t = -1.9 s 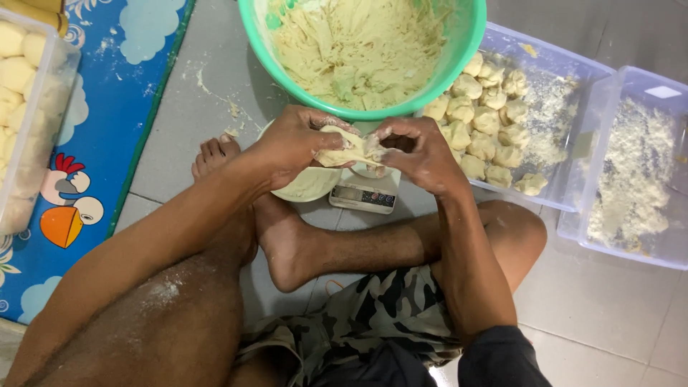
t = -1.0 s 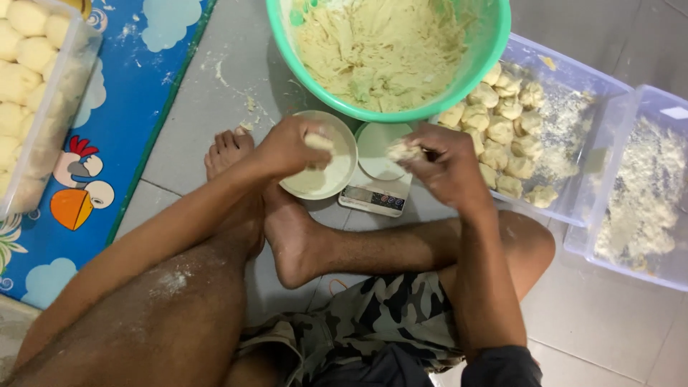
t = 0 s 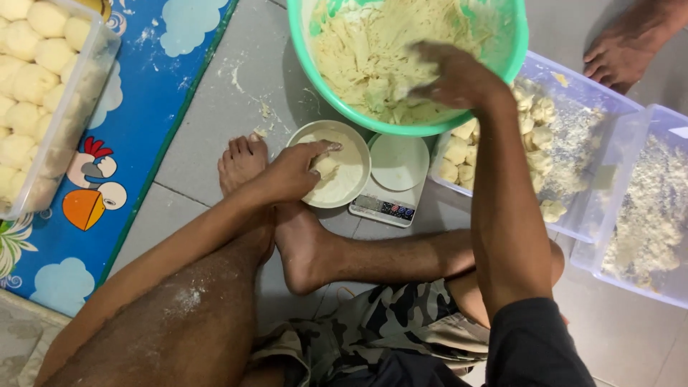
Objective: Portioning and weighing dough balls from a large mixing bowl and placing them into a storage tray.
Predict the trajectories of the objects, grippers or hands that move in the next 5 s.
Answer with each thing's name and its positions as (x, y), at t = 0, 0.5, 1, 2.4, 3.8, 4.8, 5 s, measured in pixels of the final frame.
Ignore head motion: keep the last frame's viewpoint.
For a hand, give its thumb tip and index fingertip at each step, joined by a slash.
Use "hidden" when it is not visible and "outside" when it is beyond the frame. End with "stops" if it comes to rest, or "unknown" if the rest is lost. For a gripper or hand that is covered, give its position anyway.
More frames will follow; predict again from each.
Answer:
pale dough ball: (325, 168) (324, 165) (320, 161) (325, 167) (313, 176) stops
left hand: (310, 176)/(338, 146) (314, 174)/(332, 140) (332, 174)/(328, 136) (312, 152)/(318, 149) (292, 158)/(291, 147) (290, 158)/(287, 148) (290, 159)/(286, 150)
right hand: (407, 95)/(407, 51) (455, 75)/(435, 22) (347, 191)/(340, 156) (343, 170)/(339, 165) (316, 193)/(310, 174) (325, 179)/(314, 161) (327, 178)/(314, 158)

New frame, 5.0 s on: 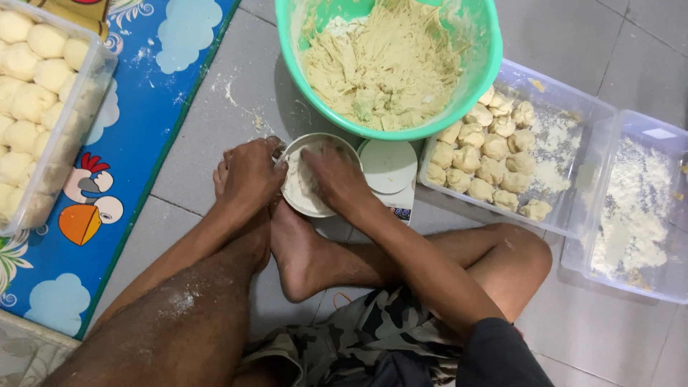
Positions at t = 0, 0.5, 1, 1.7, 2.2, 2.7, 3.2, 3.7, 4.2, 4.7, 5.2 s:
pale dough ball: (306, 177) (309, 173) (307, 170) (317, 161) (319, 167) (313, 161) (319, 159) (312, 169) (313, 164) (310, 158) (328, 170)
left hand: (284, 165)/(280, 157) (279, 163)/(276, 151) (283, 162)/(280, 146) (312, 170)/(323, 153) (322, 174)/(322, 166) (307, 160)/(315, 151) (313, 165)/(323, 161) (305, 164)/(305, 160) (308, 158)/(314, 166) (309, 164)/(311, 147) (296, 145)/(295, 141)
right hand: (320, 183)/(307, 163) (317, 176)/(306, 159) (307, 177)/(304, 155) (327, 164)/(330, 152) (315, 179)/(319, 150) (330, 174)/(320, 152) (321, 171)/(322, 155) (317, 180)/(322, 153) (316, 185)/(322, 147) (324, 179)/(318, 150) (314, 168)/(318, 168)

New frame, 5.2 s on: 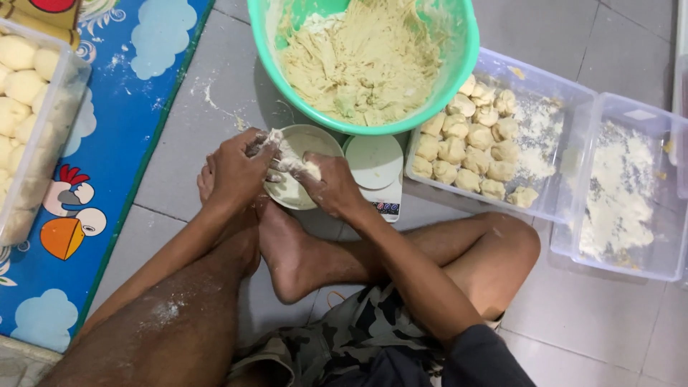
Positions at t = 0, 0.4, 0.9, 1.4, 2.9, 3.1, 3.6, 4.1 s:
pale dough ball: (308, 170) (318, 163) (429, 168) (526, 173) stops
left hand: (274, 146)/(274, 143) (256, 134)/(259, 132) (258, 147)/(265, 142) (265, 156)/(270, 154) (294, 96)/(291, 98) (293, 87)/(292, 91) (297, 95)/(287, 89) (298, 95)/(296, 87)
right hand: (294, 169)/(299, 169) (304, 165)/(304, 169) (553, 139)/(544, 147) (533, 185)/(547, 162) (369, 95)/(354, 74) (346, 101)/(328, 82) (344, 93)/(341, 85) (350, 50)/(356, 16)

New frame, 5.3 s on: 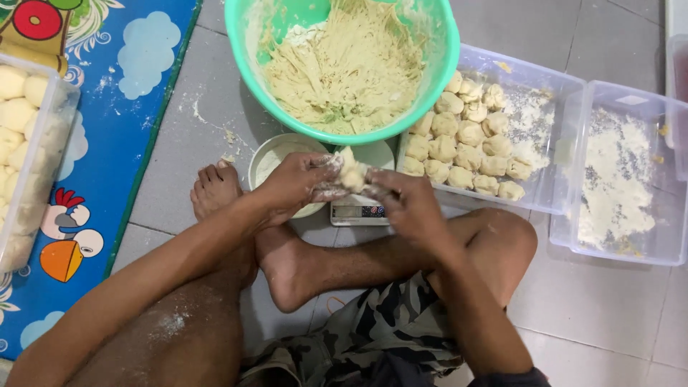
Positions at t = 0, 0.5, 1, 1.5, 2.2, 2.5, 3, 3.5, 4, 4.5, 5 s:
pale dough ball: (350, 172) (343, 184) (343, 187) (333, 188) (315, 182) (312, 178) (312, 174) (341, 180) (364, 162) stops
left hand: (341, 170)/(341, 165) (340, 182)/(343, 171) (338, 179)/(340, 167) (342, 194)/(346, 178) (330, 190)/(333, 181) (327, 186)/(331, 178) (322, 174)/(328, 162) (331, 177)/(337, 156) (307, 162)/(316, 145) (307, 156)/(316, 143) (295, 152)/(303, 142)
right hand: (376, 192)/(369, 177) (360, 206)/(361, 159) (360, 196)/(368, 169) (347, 200)/(350, 196) (366, 105)/(373, 93) (378, 92)/(379, 101) (383, 81)/(385, 66) (346, 196)/(348, 164) (378, 173)/(372, 159) (390, 153)/(397, 146) (429, 153)/(428, 138)

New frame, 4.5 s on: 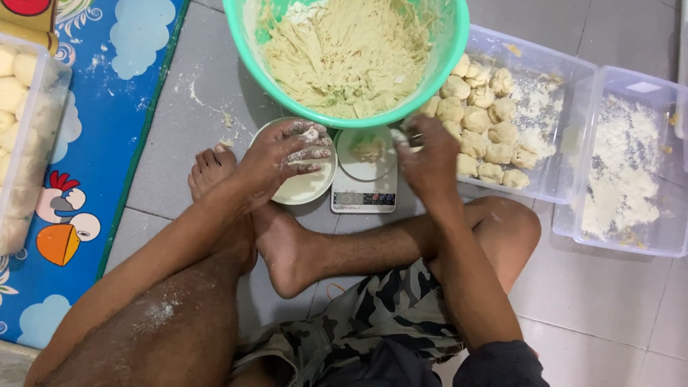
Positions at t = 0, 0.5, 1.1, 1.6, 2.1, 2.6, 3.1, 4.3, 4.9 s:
pale dough ball: (365, 149) (365, 149) (364, 149) (362, 163) (322, 165) (315, 167) (294, 167) (291, 174) (287, 170)
left hand: (308, 139)/(318, 125) (296, 134)/(305, 125) (294, 134)/(305, 124) (327, 165)/(333, 148) (325, 157)/(327, 144) (321, 170)/(321, 154) (298, 170)/(303, 155) (283, 145)/(280, 128) (267, 131)/(259, 107)
right hand: (395, 137)/(402, 130) (435, 138)/(435, 122) (375, 160)/(368, 147) (369, 182)/(369, 153) (335, 179)/(340, 148) (330, 174)/(335, 166) (362, 150)/(344, 131) (349, 85)/(355, 81) (283, 162)/(279, 155)

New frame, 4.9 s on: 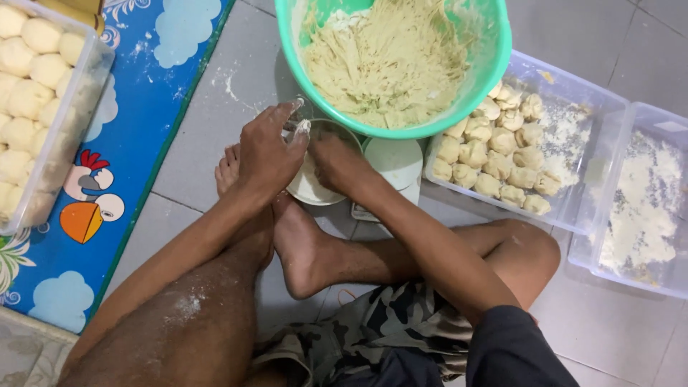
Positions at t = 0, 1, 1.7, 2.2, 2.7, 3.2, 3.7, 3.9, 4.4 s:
pale dough ball: (315, 170) (319, 172) (315, 178) (318, 173) (320, 155) (320, 167) (317, 155) (323, 162) (325, 160)
left hand: (305, 130)/(300, 107) (303, 128)/(300, 109) (306, 132)/(304, 111) (309, 131)/(305, 112) (313, 136)/(308, 120) (318, 170)/(317, 151) (321, 153)/(327, 150) (334, 167)/(340, 154) (312, 163)/(319, 148)
right hand: (312, 162)/(309, 154) (327, 161)/(305, 136) (316, 183)/(309, 162) (318, 174)/(312, 150) (311, 160)/(312, 145) (328, 176)/(326, 153) (334, 165)/(323, 153) (319, 170)/(328, 147) (336, 169)/(327, 150)

